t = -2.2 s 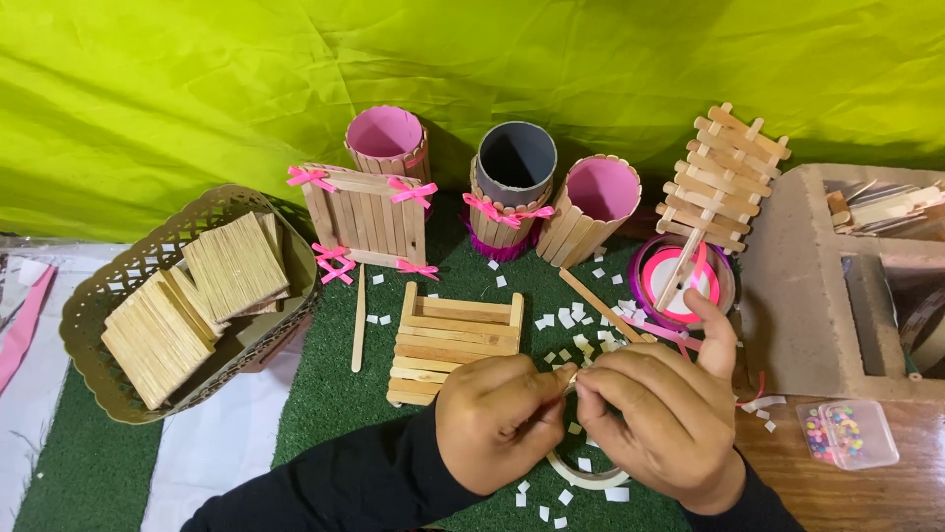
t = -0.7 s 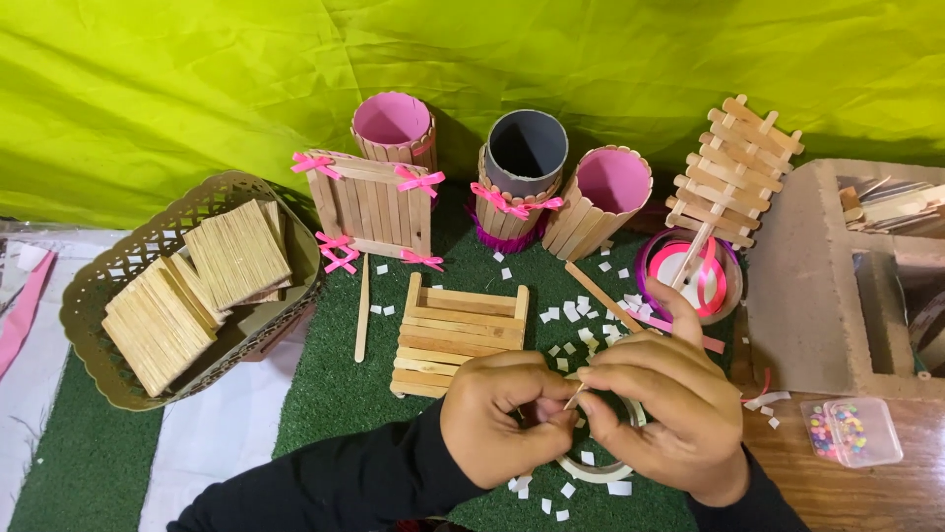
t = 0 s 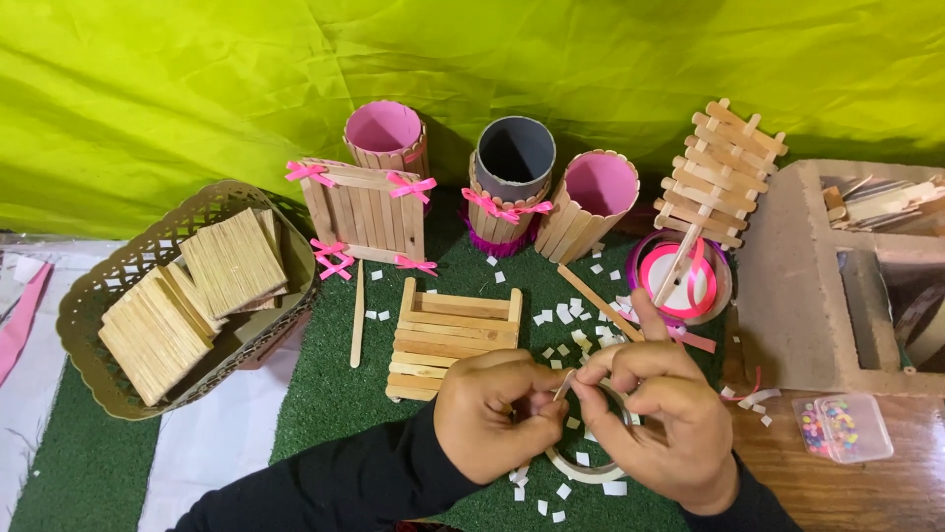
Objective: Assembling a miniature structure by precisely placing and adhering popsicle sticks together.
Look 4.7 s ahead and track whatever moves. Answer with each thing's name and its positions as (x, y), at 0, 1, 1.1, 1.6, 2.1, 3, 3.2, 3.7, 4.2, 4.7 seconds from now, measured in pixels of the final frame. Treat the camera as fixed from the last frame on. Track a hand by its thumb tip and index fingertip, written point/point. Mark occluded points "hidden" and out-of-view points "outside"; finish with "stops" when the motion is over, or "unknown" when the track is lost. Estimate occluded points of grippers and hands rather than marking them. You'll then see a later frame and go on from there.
wooden popsicle stick with taped ends: (561, 392) (568, 406) (569, 410) (560, 451) (542, 438) (520, 340) (549, 328) (595, 291) stops
left hand: (553, 411)/(562, 393) (561, 414)/(572, 393) (565, 413)/(573, 395) (569, 439)/(581, 422) (541, 408)/(573, 389) (538, 373)/(546, 386) (561, 360)/(557, 374) (596, 333)/(594, 345) (603, 334)/(595, 355) (602, 333)/(589, 357)
right hand: (585, 394)/(639, 416) (577, 385)/(590, 391) (581, 383)/(595, 398) (588, 408)/(603, 415) (599, 388)/(585, 373) (552, 417)/(605, 446) (576, 390)/(607, 425) (608, 363)/(647, 375) (609, 377)/(645, 382) (614, 363)/(623, 369)

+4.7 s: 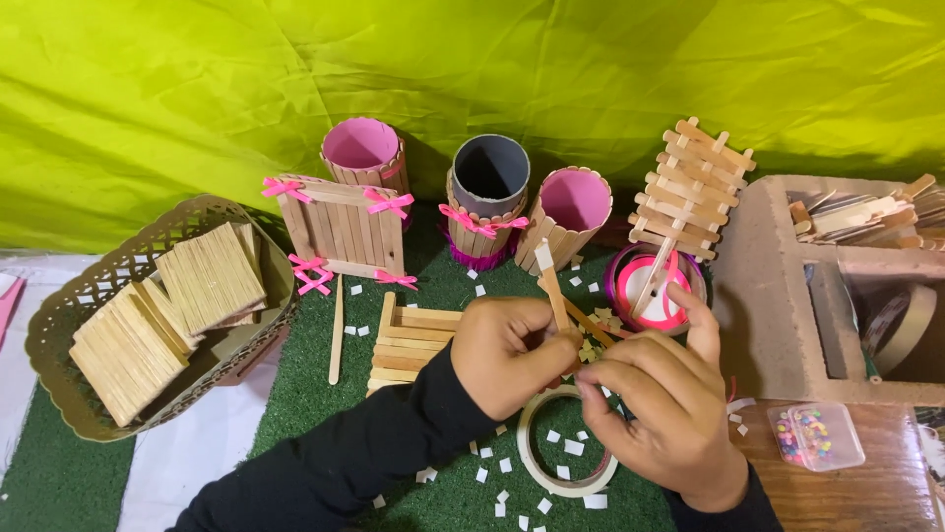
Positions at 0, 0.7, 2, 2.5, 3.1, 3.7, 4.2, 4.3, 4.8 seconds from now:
wooden popsicle stick with taped ends: (560, 307) (555, 302) (578, 400) (585, 410) (574, 392) (582, 356) (587, 357) (593, 354) (604, 349)
left hand: (570, 343)/(559, 366) (579, 331)/(576, 349) (623, 368)/(615, 370) (631, 374)/(619, 374) (623, 378)/(618, 371) (581, 391)/(612, 387) (598, 363)/(601, 341) (599, 367)/(610, 330) (594, 369)/(633, 328)
right hand: (582, 372)/(590, 378) (605, 361)/(618, 364) (631, 360)/(643, 356) (624, 367)/(635, 362) (636, 368)/(645, 365) (665, 329)/(694, 297) (623, 356)/(675, 323) (626, 353)/(676, 327) (632, 357)/(697, 389)

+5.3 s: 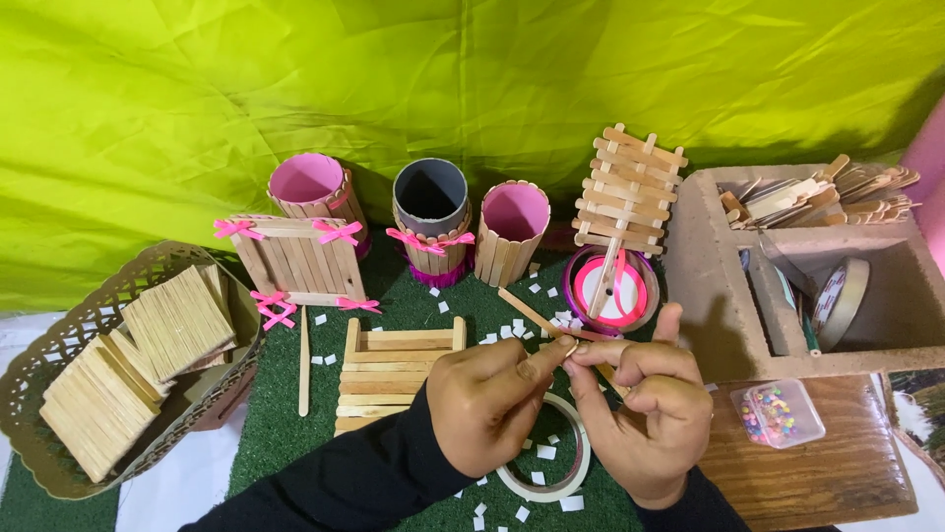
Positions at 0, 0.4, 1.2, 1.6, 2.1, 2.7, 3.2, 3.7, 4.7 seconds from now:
wooden popsicle stick with taped ends: (558, 359) (559, 359) (559, 360) (553, 363) (564, 367) (559, 398) (551, 404) (543, 419) (492, 337)
left hand: (541, 380)/(570, 341) (549, 385)/(575, 344) (545, 384)/(568, 344) (548, 391)/(573, 349) (551, 391)/(577, 353) (564, 411)/(584, 371) (562, 412)/(582, 376) (561, 420)/(576, 377) (503, 353)/(501, 368)
right hand: (577, 365)/(636, 405) (574, 375)/(631, 394) (577, 368)/(625, 388) (572, 370)/(618, 364) (583, 356)/(592, 365) (587, 369)/(597, 375) (584, 379)/(602, 373) (598, 387)/(589, 352) (525, 395)/(559, 413)

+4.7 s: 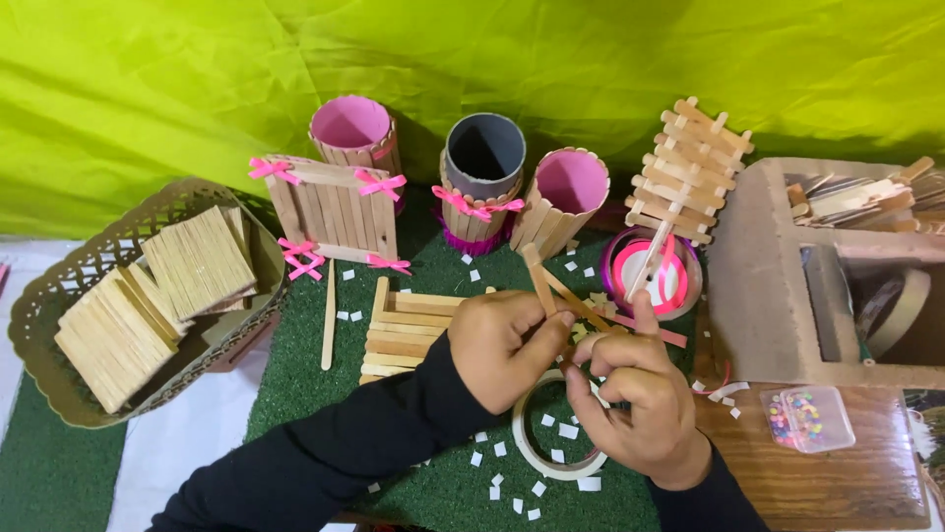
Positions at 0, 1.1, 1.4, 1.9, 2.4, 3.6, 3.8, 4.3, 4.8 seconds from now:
wooden popsicle stick with taped ends: (549, 306) (554, 307) (558, 311) (564, 324) (562, 321) (561, 315) (564, 316) (555, 305) (531, 329)
left hand: (562, 324)/(557, 338) (566, 332)/(577, 341) (568, 335)/(570, 353) (573, 346)/(570, 370) (572, 342)/(570, 366) (568, 338)/(565, 348) (569, 341)/(557, 354) (571, 330)/(587, 317) (585, 333)/(606, 299)
right hand: (574, 369)/(614, 391) (599, 381)/(610, 373) (573, 372)/(585, 376) (571, 381)/(577, 384) (571, 379)/(580, 375) (581, 389)/(633, 418) (579, 386)/(607, 406) (592, 380)/(625, 365) (623, 318)/(640, 319)

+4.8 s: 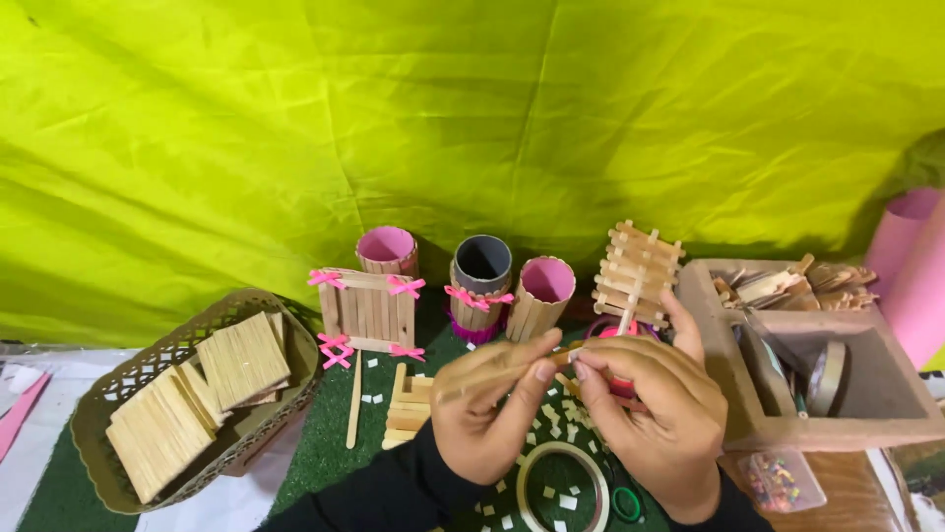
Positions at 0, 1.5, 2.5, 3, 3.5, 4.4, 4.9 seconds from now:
wooden popsicle stick with taped ends: (509, 374) (533, 424) (525, 386) (511, 315) (496, 358) (495, 327) (437, 369)
left hand: (548, 373)/(560, 346) (566, 383)/(570, 361) (558, 374)/(567, 347) (538, 335)/(527, 338) (507, 390)/(512, 372) (410, 365)/(413, 328) (385, 408)/(374, 399)
right hand: (577, 364)/(586, 360) (572, 383)/(586, 382) (600, 377)/(606, 394) (601, 337)/(608, 322) (533, 362)/(523, 358) (515, 357)/(508, 332) (466, 377)/(457, 368)

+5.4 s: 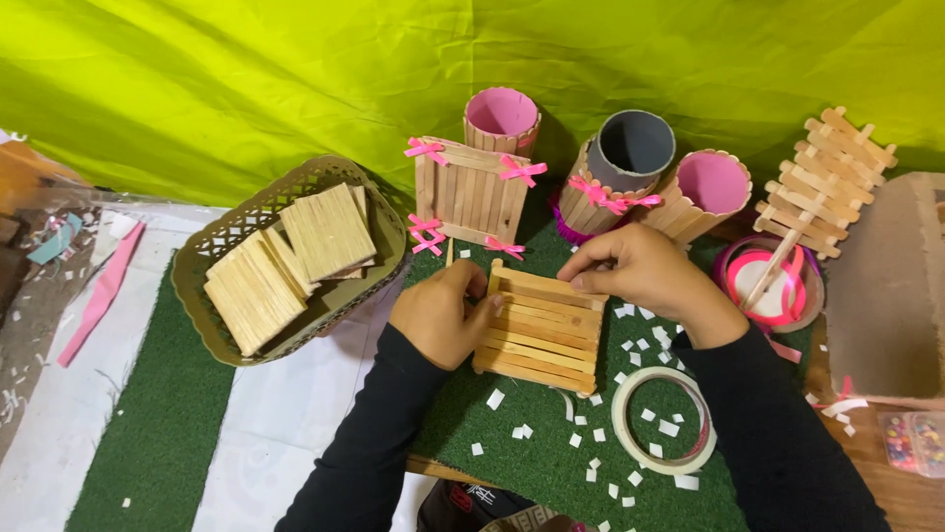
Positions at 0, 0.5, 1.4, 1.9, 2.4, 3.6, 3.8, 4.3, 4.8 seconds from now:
left hand: (488, 304)/(478, 294) (474, 299)/(480, 284) (469, 301)/(479, 284) (471, 303)/(477, 286) (471, 303)/(478, 292) (472, 294)/(481, 273) (473, 293)/(481, 270) (466, 291)/(477, 266) (466, 288)/(477, 262)
right hand: (577, 287)/(564, 279) (569, 295)/(557, 286) (564, 299)/(553, 294) (563, 301)/(552, 295) (565, 304)/(555, 297) (616, 303)/(580, 292) (608, 301)/(578, 294) (618, 303)/(596, 244) (622, 299)/(601, 235)

